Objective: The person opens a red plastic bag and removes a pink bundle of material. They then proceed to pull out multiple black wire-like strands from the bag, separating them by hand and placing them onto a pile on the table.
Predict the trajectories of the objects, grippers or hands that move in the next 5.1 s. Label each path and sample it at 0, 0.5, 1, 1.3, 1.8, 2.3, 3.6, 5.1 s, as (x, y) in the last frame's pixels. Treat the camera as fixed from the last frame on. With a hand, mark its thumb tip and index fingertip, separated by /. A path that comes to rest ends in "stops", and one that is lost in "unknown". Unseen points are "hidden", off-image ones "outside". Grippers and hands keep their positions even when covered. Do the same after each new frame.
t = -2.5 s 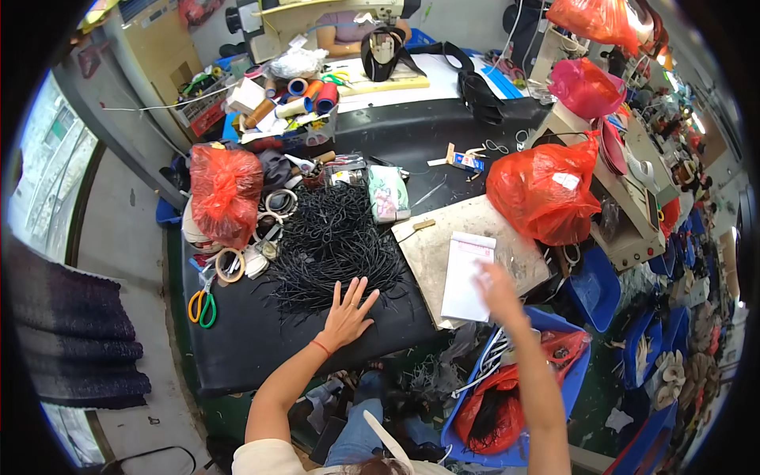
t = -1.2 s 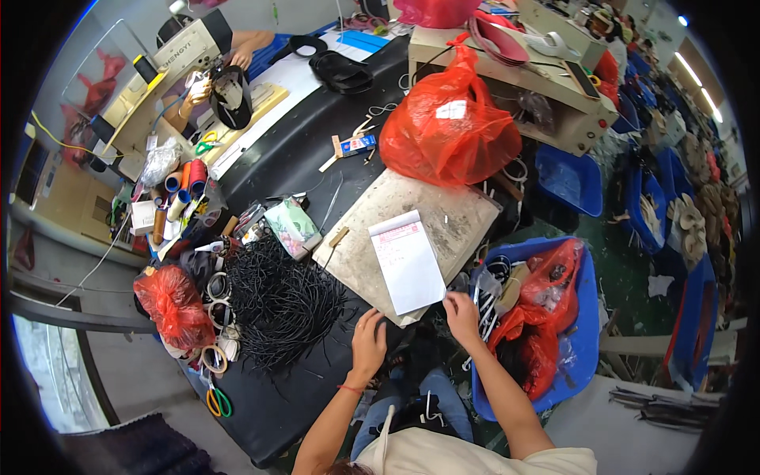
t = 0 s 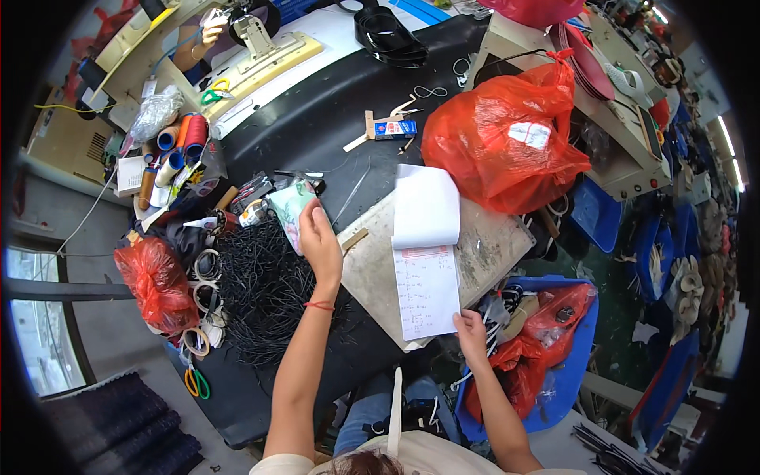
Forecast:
white notepad: (426, 285) (428, 287) (432, 290) (428, 287) (430, 288) (425, 285) (426, 287) (407, 285)
left hand: (316, 210)/(317, 200) (411, 318)/(419, 301) (332, 199)/(338, 194) (405, 316)/(411, 294) (408, 273)/(406, 268) (413, 323)/(424, 299) (393, 217)/(403, 213) (390, 245)/(402, 227)
right hand: (456, 316)/(459, 313) (449, 316)/(458, 314) (454, 318)/(461, 313) (444, 314)/(469, 295) (460, 321)/(475, 310) (450, 323)/(463, 313) (459, 311)/(467, 308) (536, 205)/(577, 180)

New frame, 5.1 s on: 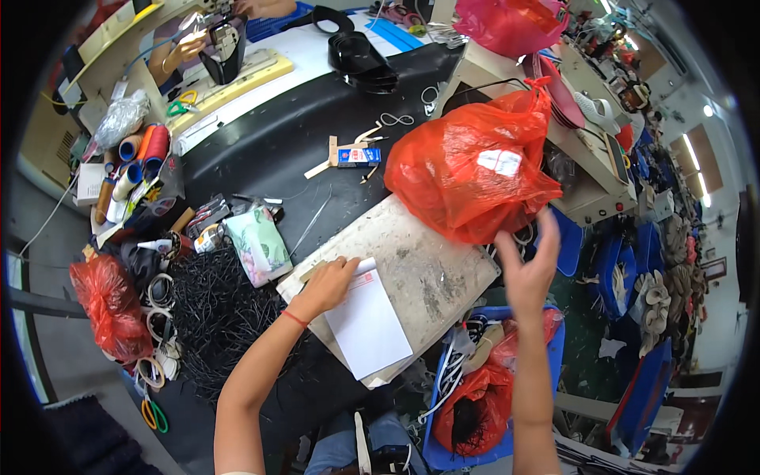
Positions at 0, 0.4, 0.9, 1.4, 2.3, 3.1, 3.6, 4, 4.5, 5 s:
white notepad: (365, 321) (305, 386) (199, 431) (200, 439) stops
large red plastic bag: (473, 166) (470, 173) (530, 300) (514, 459) (373, 473) (385, 457) (379, 449) (372, 446) (377, 439) (377, 448)
small tied red plastic bag: hidden hidden hidden hidden hidden (388, 455) (389, 447) (423, 451) (383, 311) (372, 334)
pink plastic bag bundle: hidden hidden hidden hidden hidden hidden (360, 446) (368, 445) (378, 444) (356, 457)
left hand: (346, 280)/(358, 261) (245, 403)/(230, 380) (199, 454)/(191, 452) (269, 429)/(258, 422) (339, 458)/(319, 435) (292, 457)/(280, 449) (324, 458)/(341, 445) (372, 465)/(383, 447) (356, 449)/(363, 440) (336, 440)/(344, 435)
right hand: (502, 236)/(545, 209) (517, 130)/(524, 140) (690, 226)/(685, 226) (590, 464)/(596, 450) outside (470, 466)/(477, 462) (391, 470)/(381, 467) (475, 457)/(472, 453) (429, 327)/(435, 314) (422, 455)/(426, 443)

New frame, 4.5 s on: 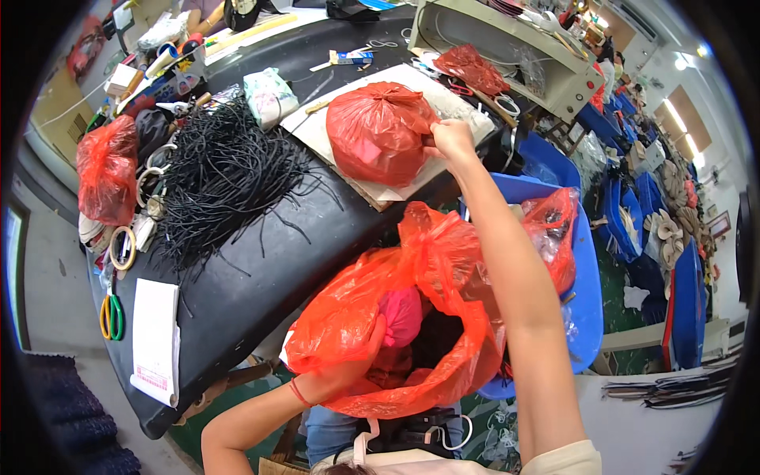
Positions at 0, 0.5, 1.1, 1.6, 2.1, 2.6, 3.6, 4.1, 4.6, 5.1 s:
large red plastic bag: (398, 321) (400, 328) (393, 319) (376, 335) (376, 335) (376, 335) (378, 333) (369, 325) (400, 323) (394, 317)
pink plastic bag bundle: (399, 316) (368, 338) (365, 334) (391, 347) (399, 349) (396, 371) (467, 94) (342, 105) (349, 109) (349, 109)
tangled mass of black cords: hidden (443, 285) (443, 285) (443, 285) (443, 285) (443, 285) (443, 285) (443, 285) (443, 285) (418, 328)
left hand: (368, 341)/(378, 317) (336, 310)/(348, 304) (333, 312)/(343, 294) (392, 354)/(389, 327) (382, 382)/(379, 365) (362, 384)/(363, 375) (330, 336)/(318, 307) (326, 319)/(318, 306) (403, 351)/(428, 321) (383, 302)/(404, 278)
right hand: (427, 118)/(432, 119) (466, 340)/(468, 313) (415, 319)/(407, 279) (432, 340)/(426, 319) (407, 379)/(407, 372) (431, 363)/(436, 357) (514, 68)/(507, 58) (342, 86)/(345, 77) (491, 359)/(486, 337) (432, 329)/(439, 314)

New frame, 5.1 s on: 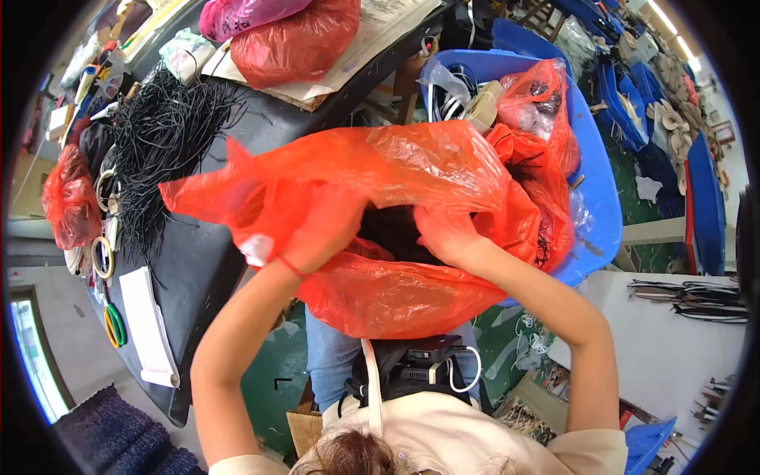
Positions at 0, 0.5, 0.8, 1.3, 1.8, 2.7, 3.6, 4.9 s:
large red plastic bag: (374, 226) (368, 242) (367, 239) (385, 237) (395, 230) stops
tangled mass of black cords: (394, 232) (420, 258) (414, 223) (397, 238) stops
small bunch of black cords: hidden hidden hidden hidden hidden (406, 241) (283, 292) (287, 270)
left hand: (358, 210)/(374, 178) (321, 230)/(336, 194) (373, 339)/(409, 296) (335, 280)/(333, 227) (368, 269)/(377, 243) (382, 215)/(419, 204) (252, 246)/(286, 251) (279, 249)/(312, 272)
right hand: (424, 231)/(427, 213) (494, 277)/(489, 259) (463, 230)/(456, 207) (471, 275)/(479, 207) (453, 248)/(445, 235) (433, 266)/(427, 273) (425, 266)/(426, 256) (444, 231)/(444, 228)

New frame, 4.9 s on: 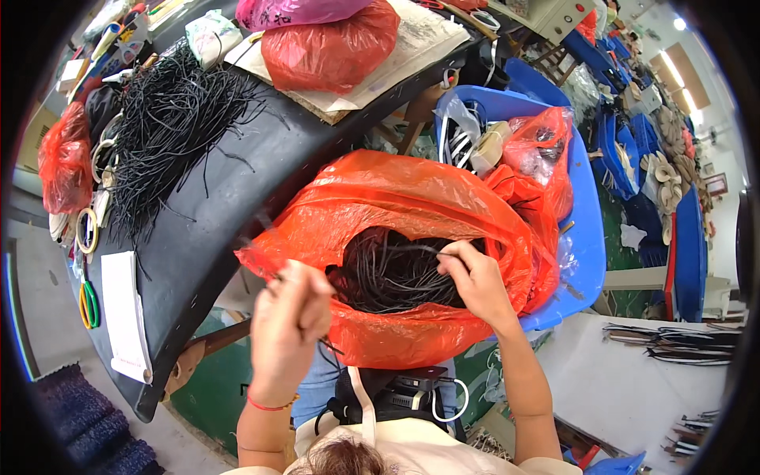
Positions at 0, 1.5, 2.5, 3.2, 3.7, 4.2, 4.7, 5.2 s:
small bunch of black cords: (294, 285) (384, 270) (389, 269) (269, 292) (384, 289) (196, 300) (406, 285) (194, 314)
left hand: (288, 262)/(320, 291) (374, 251)/(402, 232) (405, 271)/(414, 278) (260, 263)/(292, 285) (397, 278)/(425, 272) (182, 272)/(208, 278) (415, 282)/(439, 280) (175, 290)/(214, 319)
right hand: (443, 262)/(442, 260) (402, 277)/(397, 278) (421, 264)/(414, 262) (411, 293)/(415, 286) (463, 270)/(468, 265) (425, 288)/(426, 280) (440, 298)/(446, 295) (433, 296)/(430, 283)

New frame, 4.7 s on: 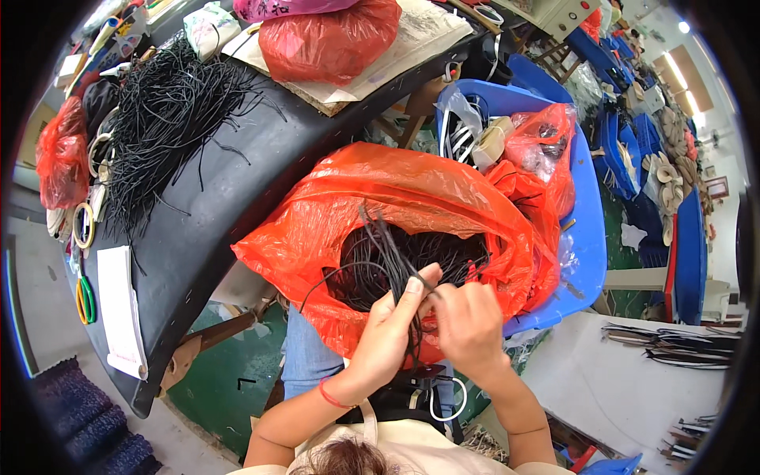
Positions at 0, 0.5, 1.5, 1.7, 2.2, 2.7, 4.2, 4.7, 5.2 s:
small bunch of black cords: (404, 283) (184, 313) (331, 292) (375, 288) (254, 282) (331, 287) (273, 280) (318, 276) (400, 294)
left hand: (413, 280)/(437, 278) (166, 288)/(205, 318) (349, 280)/(371, 302) (406, 292)/(417, 298) (228, 242)/(268, 272) (347, 268)/(373, 299) (274, 257)/(312, 278) (329, 265)/(365, 284) (399, 275)/(428, 271)
right hand: (438, 296)/(444, 293) (432, 294)/(429, 280) (454, 266)/(452, 257) (468, 261)/(472, 252) (432, 289)/(430, 282) (469, 258)/(470, 246) (456, 262)/(452, 252) (481, 260)/(480, 246) (440, 345)/(435, 313)

